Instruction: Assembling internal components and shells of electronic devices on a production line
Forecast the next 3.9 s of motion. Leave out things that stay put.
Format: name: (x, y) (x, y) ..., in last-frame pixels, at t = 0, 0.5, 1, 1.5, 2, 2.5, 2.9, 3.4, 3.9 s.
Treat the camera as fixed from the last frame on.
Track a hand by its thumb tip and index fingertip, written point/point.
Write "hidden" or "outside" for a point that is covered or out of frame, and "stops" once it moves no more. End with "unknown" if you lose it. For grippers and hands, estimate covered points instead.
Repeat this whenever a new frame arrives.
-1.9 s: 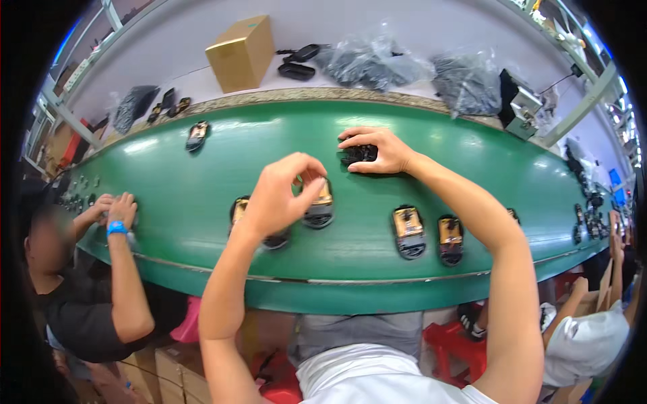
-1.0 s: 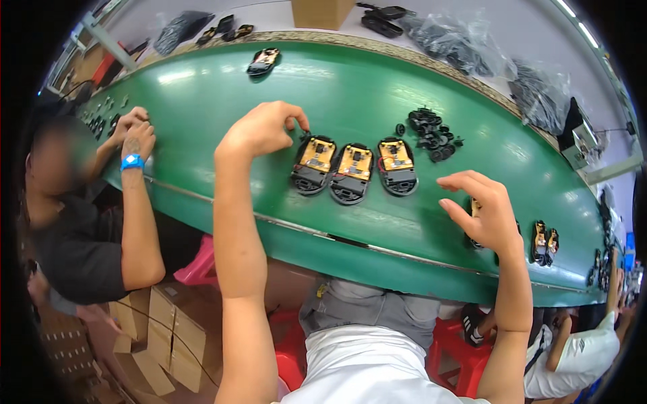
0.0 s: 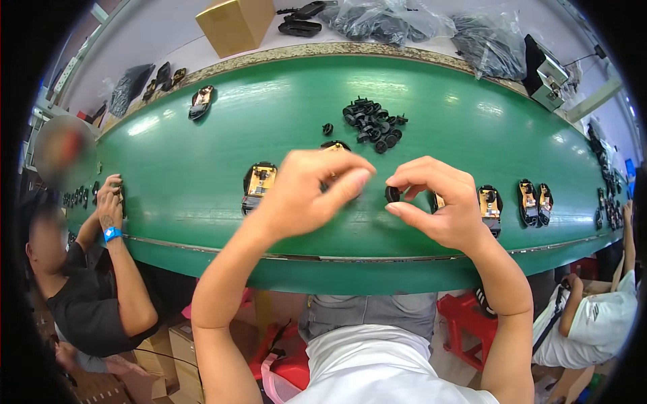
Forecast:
black scroll wheel: (392, 194) (418, 173) (440, 165) (379, 192) (369, 194) (365, 199) (366, 200) (368, 201) (363, 206)
mouse base with circuit board: (336, 162) (356, 181) (381, 207) (392, 215) (378, 220) (375, 227) (371, 232) (375, 229) (371, 236)
left hand: (360, 176)/(364, 174) (342, 184)/(342, 161) (356, 188)/(361, 173) (372, 202)/(369, 187) (357, 198)/(354, 188) (352, 204)/(353, 193) (348, 208)/(351, 195) (355, 209)/(355, 195) (346, 214)/(349, 203)
right hand: (392, 205)/(391, 181) (420, 182)/(410, 165) (436, 174)/(435, 155) (388, 202)/(387, 187) (371, 204)/(373, 193) (366, 214)/(372, 198) (364, 215)/(370, 199) (372, 214)/(376, 199) (362, 222)/(366, 206)

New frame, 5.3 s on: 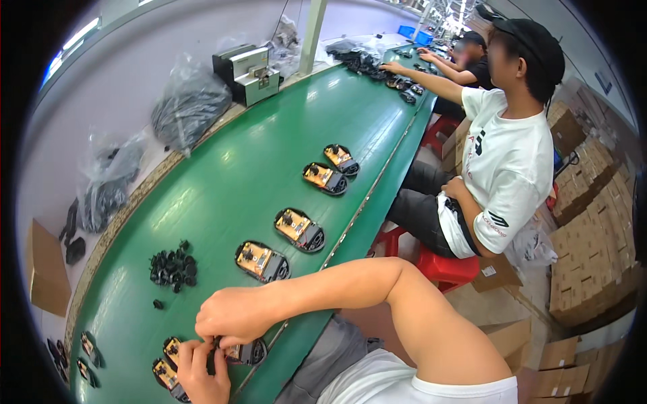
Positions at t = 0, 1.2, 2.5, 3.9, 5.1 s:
black scroll wheel: (215, 341) (224, 337) hidden (234, 311) (226, 301)
mouse base with circuit board: (244, 350) (254, 346) (268, 349) (237, 331) (237, 331)
left hand: (215, 353)/(208, 349) (224, 349)/(218, 353) (234, 350)/(229, 349) (227, 326)/(218, 323) (220, 319)/(213, 319)
right hand: (227, 349)/(216, 339) (236, 345)/(231, 338) (251, 339)/(247, 335) (236, 314)/(227, 311) (230, 307)/(223, 299)

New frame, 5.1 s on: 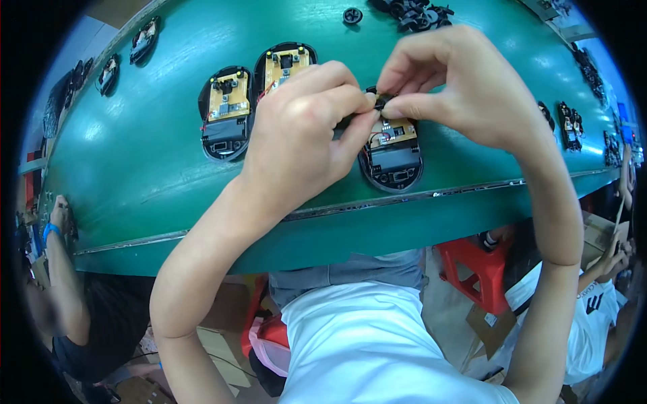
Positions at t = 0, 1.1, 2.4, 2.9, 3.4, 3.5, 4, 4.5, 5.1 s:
black scroll wheel: (380, 102) (416, 109) stops
black scroll wheel: hidden (438, 41) (322, 84) (324, 86) (328, 88) (326, 85) (325, 80) (352, 90) (352, 90)
black scroll wheel: hidden hidden (469, 51) (469, 51) (469, 51) (469, 51) (469, 51) (475, 55) (400, 50)
mouse base with circuit board: (284, 83) (284, 83) (321, 118) (324, 116) (331, 121) (329, 118) (329, 119) (355, 119) (355, 119)
mouse base with circuit board: (226, 113) (226, 113) hidden hidden hidden hidden hidden (261, 114) (279, 114)
left hand: (366, 111)/(361, 103) (249, 62)/(260, 45) (305, 96)/(303, 59) (306, 91)/(300, 59) (309, 93)/(309, 59) (309, 92)/(301, 58) (313, 79)/(300, 61) (255, 82)/(255, 68) (254, 92)/(260, 75)
right hand: (398, 112)/(395, 96) (461, 67)/(465, 48) (329, 92)/(314, 70) (333, 96)/(321, 74) (332, 92)/(324, 78) (331, 89)/(326, 73) (332, 80)/(335, 72) (472, 47)/(476, 33) (398, 58)/(408, 41)

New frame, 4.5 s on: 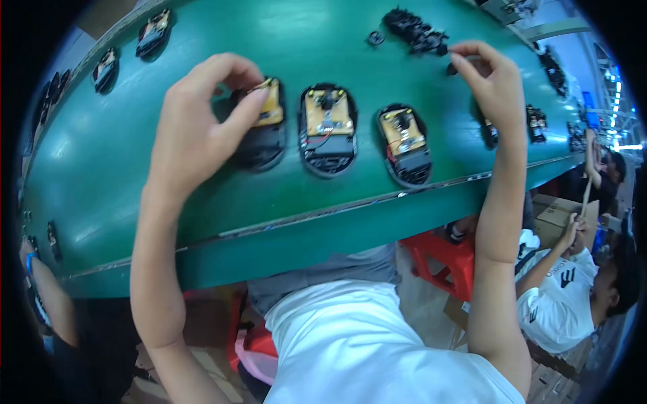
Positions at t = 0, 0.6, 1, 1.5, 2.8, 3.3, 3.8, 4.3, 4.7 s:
pile of black scroll wheels: (416, 32) (416, 32) (416, 32) (416, 32) (416, 32) (416, 32) (399, 20) (393, 19) (430, 26)
black scroll wheel: (452, 68) (395, 65) (271, 87) (271, 94) (278, 100) (231, 84) stops
mouse base with circuit board: (260, 123) (269, 125) (272, 127) (272, 128) (288, 133) (254, 121) (240, 102) stops
left hand: (254, 90)/(253, 76) (247, 101)/(252, 84) (266, 100)/(262, 70) (268, 98)/(264, 67) (276, 111)/(276, 74) (227, 110)/(227, 82) (210, 102)/(199, 73) (202, 104)/(197, 78) (190, 98)/(185, 78)
right hand: (449, 60)/(454, 48) (388, 72)/(396, 56) (273, 100)/(282, 78) (283, 97)/(282, 79) (290, 104)/(289, 89) (360, 38)/(384, 1) (363, 26)/outside (364, 26)/(369, 17) (409, 9)/outside

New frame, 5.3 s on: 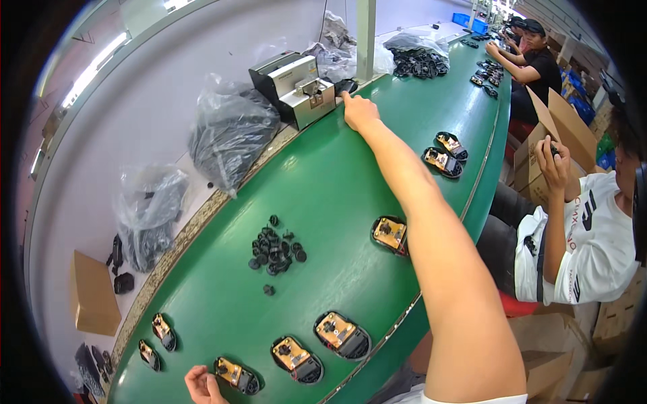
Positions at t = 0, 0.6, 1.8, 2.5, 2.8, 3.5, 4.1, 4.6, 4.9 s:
black mouse shell: (346, 87) (350, 89) outside outside outside outside outside outside outside
left hand: (209, 376)/(203, 368) (215, 373)/(205, 366) outside/(257, 376) outside/(260, 378) outside/(254, 378) outside/(251, 379) outside/(238, 391) (251, 403)/(249, 390) outside/(236, 380)
right hand: (348, 105)/(346, 98) (342, 102)/(352, 96) (238, 377)/(263, 389) (252, 381)/(250, 372) (250, 383)/(250, 374) (244, 378)/(249, 373) outside/(257, 403) outside/(255, 395) (248, 396)/(248, 389)

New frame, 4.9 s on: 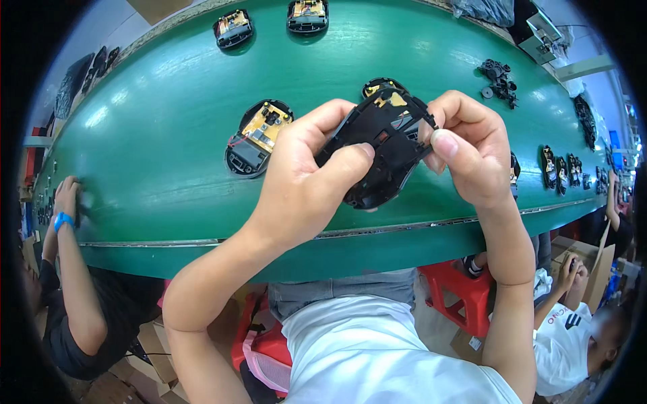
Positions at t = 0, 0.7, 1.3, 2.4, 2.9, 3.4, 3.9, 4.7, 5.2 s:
black mouse shell: (376, 147) (376, 145) (371, 146) (378, 154) (374, 154) (372, 153) (362, 155) (356, 161) (337, 114)
left hand: (369, 144)/(378, 117) (342, 107)/(399, 117) (332, 105)/(396, 121) (357, 166)/(387, 142) (353, 168)/(381, 138) (348, 167)/(379, 137) (346, 175)/(363, 137) (346, 173)/(364, 142) (327, 134)/(337, 103)
right hand: (428, 140)/(423, 134) (431, 114)/(417, 116) (430, 112)/(416, 114) (423, 106)/(404, 107) (417, 107)/(399, 108) unknown

